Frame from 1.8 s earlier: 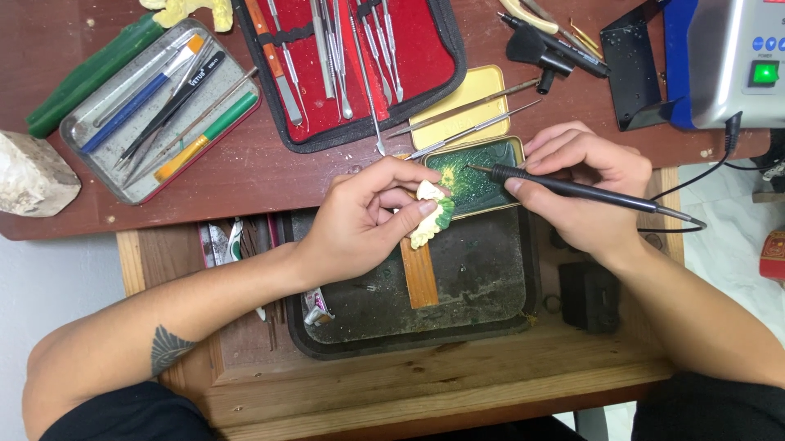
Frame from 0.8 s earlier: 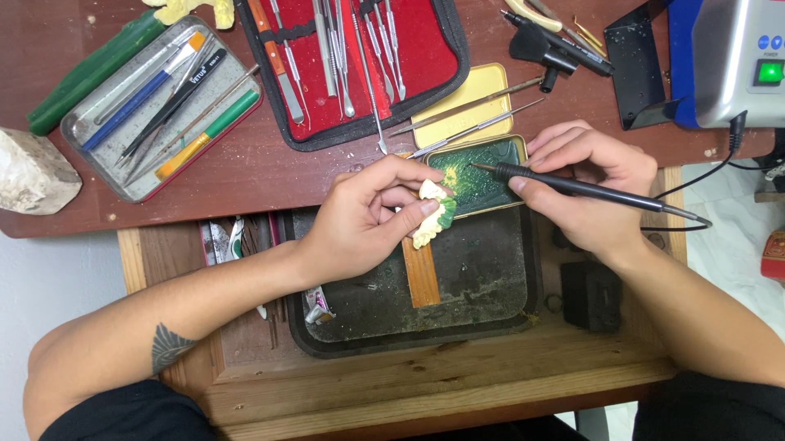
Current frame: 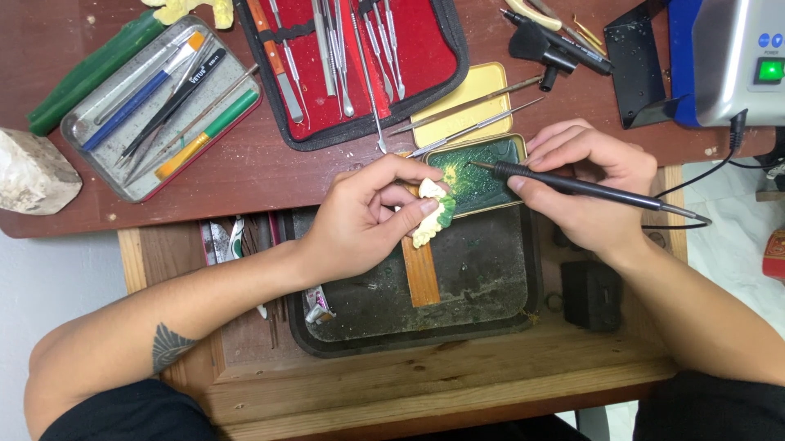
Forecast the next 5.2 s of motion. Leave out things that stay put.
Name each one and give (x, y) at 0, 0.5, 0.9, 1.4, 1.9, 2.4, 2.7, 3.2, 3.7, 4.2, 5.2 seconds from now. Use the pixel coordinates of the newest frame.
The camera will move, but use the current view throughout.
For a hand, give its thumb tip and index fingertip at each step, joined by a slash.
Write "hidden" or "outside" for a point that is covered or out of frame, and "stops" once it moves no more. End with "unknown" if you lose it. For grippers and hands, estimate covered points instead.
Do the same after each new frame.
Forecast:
yellow dental cast with green wax: (437, 213) (437, 213) (434, 211) (436, 218) (441, 229) stops
black corded electric wax pen: (581, 187) (582, 187) (600, 195) (589, 203) (583, 213) stops
left hand: (432, 206)/(439, 180) (432, 207)/(438, 178) (430, 204)/(433, 172) (431, 217)/(430, 190) (436, 232)/(428, 221) stops
right hand: (510, 173)/(536, 170) (510, 172)/(538, 170) (538, 197)/(566, 178) (531, 223)/(557, 198) (524, 236)/(550, 208) stops

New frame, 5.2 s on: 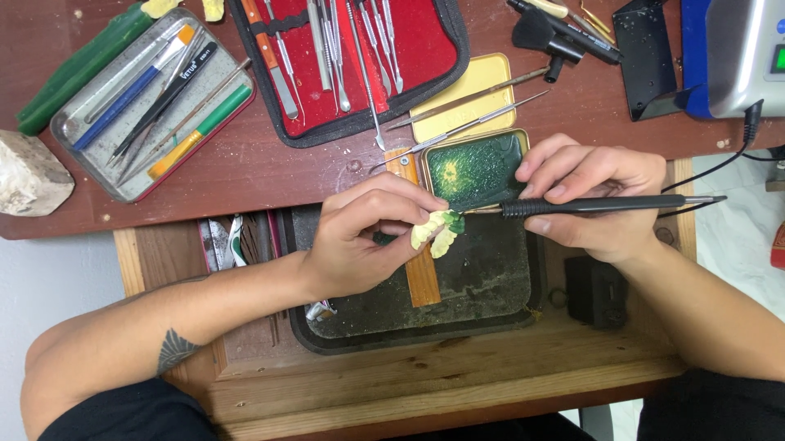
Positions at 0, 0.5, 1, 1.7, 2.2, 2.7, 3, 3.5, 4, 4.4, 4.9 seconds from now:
yellow dental cast with green wax: (442, 228) (441, 227) (438, 233) (438, 233) (436, 232) (438, 232) (437, 231) (439, 230) (433, 215) (433, 211) (429, 203)
black corded electric wax pen: (589, 205) (590, 204) (586, 211) (586, 211) (590, 211) (591, 211) (590, 211) (604, 185) (594, 184) stops
left hand: (437, 232)/(426, 222) (436, 229)/(426, 223) (430, 221)/(427, 226) (433, 224)/(427, 227) (432, 225)/(426, 228) (432, 223)/(428, 227) (431, 222)/(427, 226) (433, 226)/(422, 199) (427, 206)/(429, 172) (426, 202)/(421, 166) (420, 194)/(424, 155)
right hand: (528, 228)/(557, 201) (532, 227)/(559, 200) (526, 237)/(551, 209) (526, 235)/(551, 207) (529, 236)/(554, 208) (530, 236)/(556, 209) (529, 236)/(556, 209) (532, 175)/(562, 166) (523, 168)/(552, 169) stops

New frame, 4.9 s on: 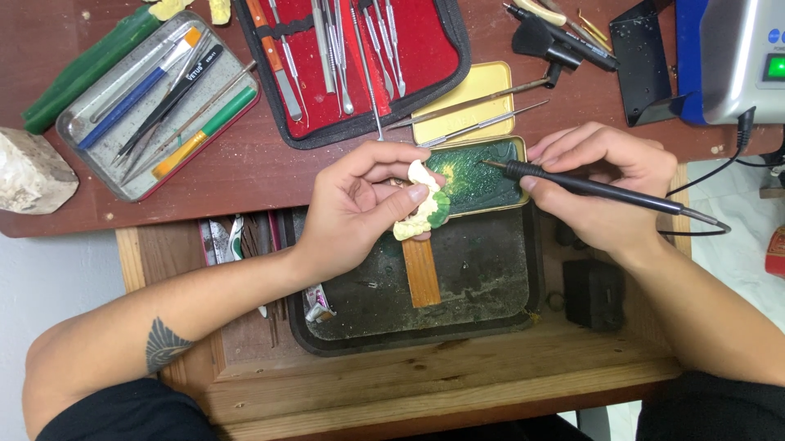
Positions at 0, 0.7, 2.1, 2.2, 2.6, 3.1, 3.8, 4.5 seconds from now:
yellow dental cast with green wax: (430, 205) (438, 194) (445, 201) (445, 201) (445, 218) stops
black corded electric wax pen: (591, 189) (594, 188) (592, 188) (592, 188) (591, 188) (595, 189) (584, 214) (581, 216)
left hand: (422, 195)/(426, 158) (431, 232)/(436, 145) (430, 241)/(443, 157) (430, 238)/(443, 156) (428, 264)/(449, 173) (425, 245)/(448, 171) (418, 233)/(449, 172) (418, 233)/(448, 172)
right hand: (520, 172)/(551, 173) (523, 174)/(553, 174) (521, 174)/(552, 175) (521, 174)/(552, 176) (521, 175)/(550, 175) (526, 174)/(555, 172) (522, 234)/(547, 211) (519, 239)/(544, 215)

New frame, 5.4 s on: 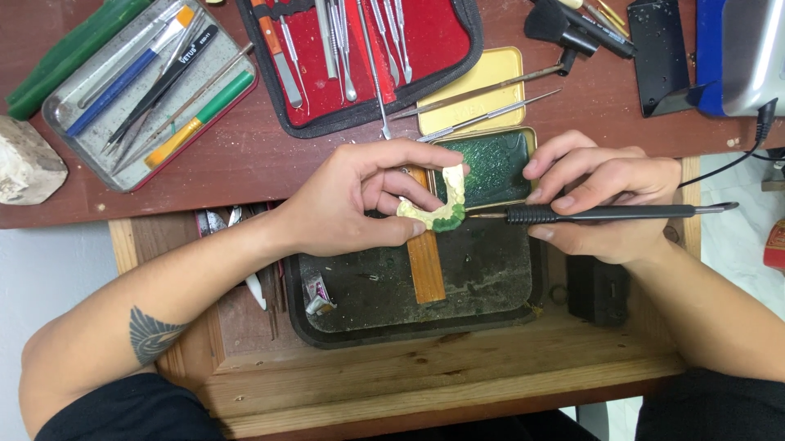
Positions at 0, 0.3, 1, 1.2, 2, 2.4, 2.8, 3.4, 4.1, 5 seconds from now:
black corded electric wax pen: (597, 213) (600, 213) (600, 211) (600, 209) (607, 180) (604, 179) stops
left hand: (425, 229)/(458, 165) (425, 228)/(457, 164) (423, 229)/(457, 163) (422, 228)/(458, 164) (432, 238)/(457, 163) (432, 249)/(459, 160) (432, 251)/(459, 159) (432, 253)/(459, 160) (431, 251)/(460, 158) (430, 259)/(460, 163)
right hand: (533, 237)/(561, 214) (536, 233)/(564, 213) (532, 232)/(562, 211) (533, 230)/(563, 208) (535, 164)/(565, 163) (530, 166)/(560, 163) stops

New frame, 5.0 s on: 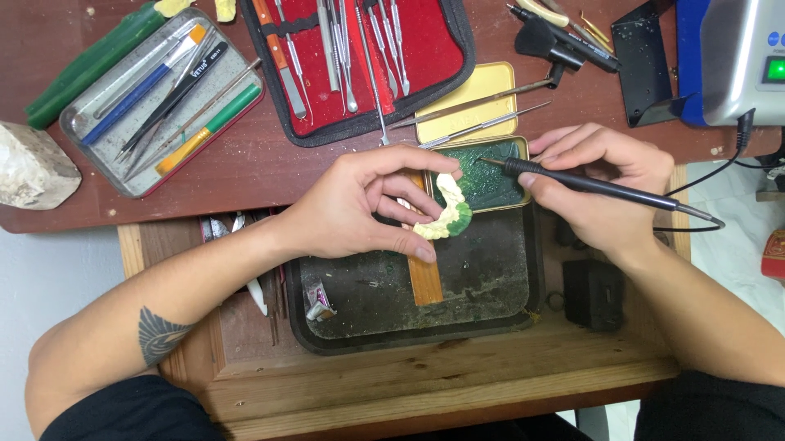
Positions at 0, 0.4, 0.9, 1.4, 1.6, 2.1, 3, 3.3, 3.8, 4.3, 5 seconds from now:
black corded electric wax pen: (590, 184) (610, 193) (595, 204) stops
right hand: (522, 172)/(548, 170) (543, 186)/(570, 176) (535, 222)/(560, 198) (534, 223)/(560, 199) (536, 224)/(562, 200) (536, 222)/(562, 200) (537, 218)/(563, 196) (538, 220)/(565, 199) (537, 217)/(564, 195) stops

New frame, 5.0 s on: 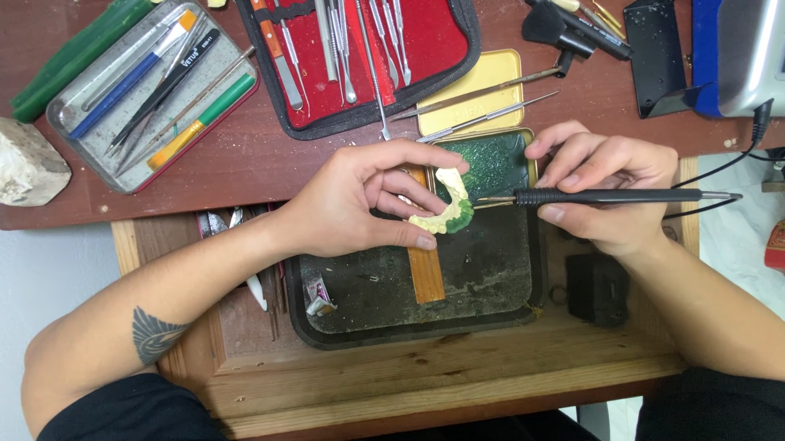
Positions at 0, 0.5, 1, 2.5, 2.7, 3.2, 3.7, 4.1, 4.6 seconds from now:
black corded electric wax pen: (606, 196) (611, 190) (613, 189) (597, 180) stops
left hand: (432, 249)/(458, 166) (431, 240)/(459, 167) (426, 232)/(457, 167) (430, 204)/(423, 163) (432, 209)/(429, 169) (439, 217)/(444, 179) (436, 212)/(441, 170) (437, 214)/(445, 181) (442, 223)/(442, 187)
right hand: (540, 211)/(570, 191) (551, 203)/(578, 182) (553, 200)/(579, 178) (524, 162)/(553, 162) stops

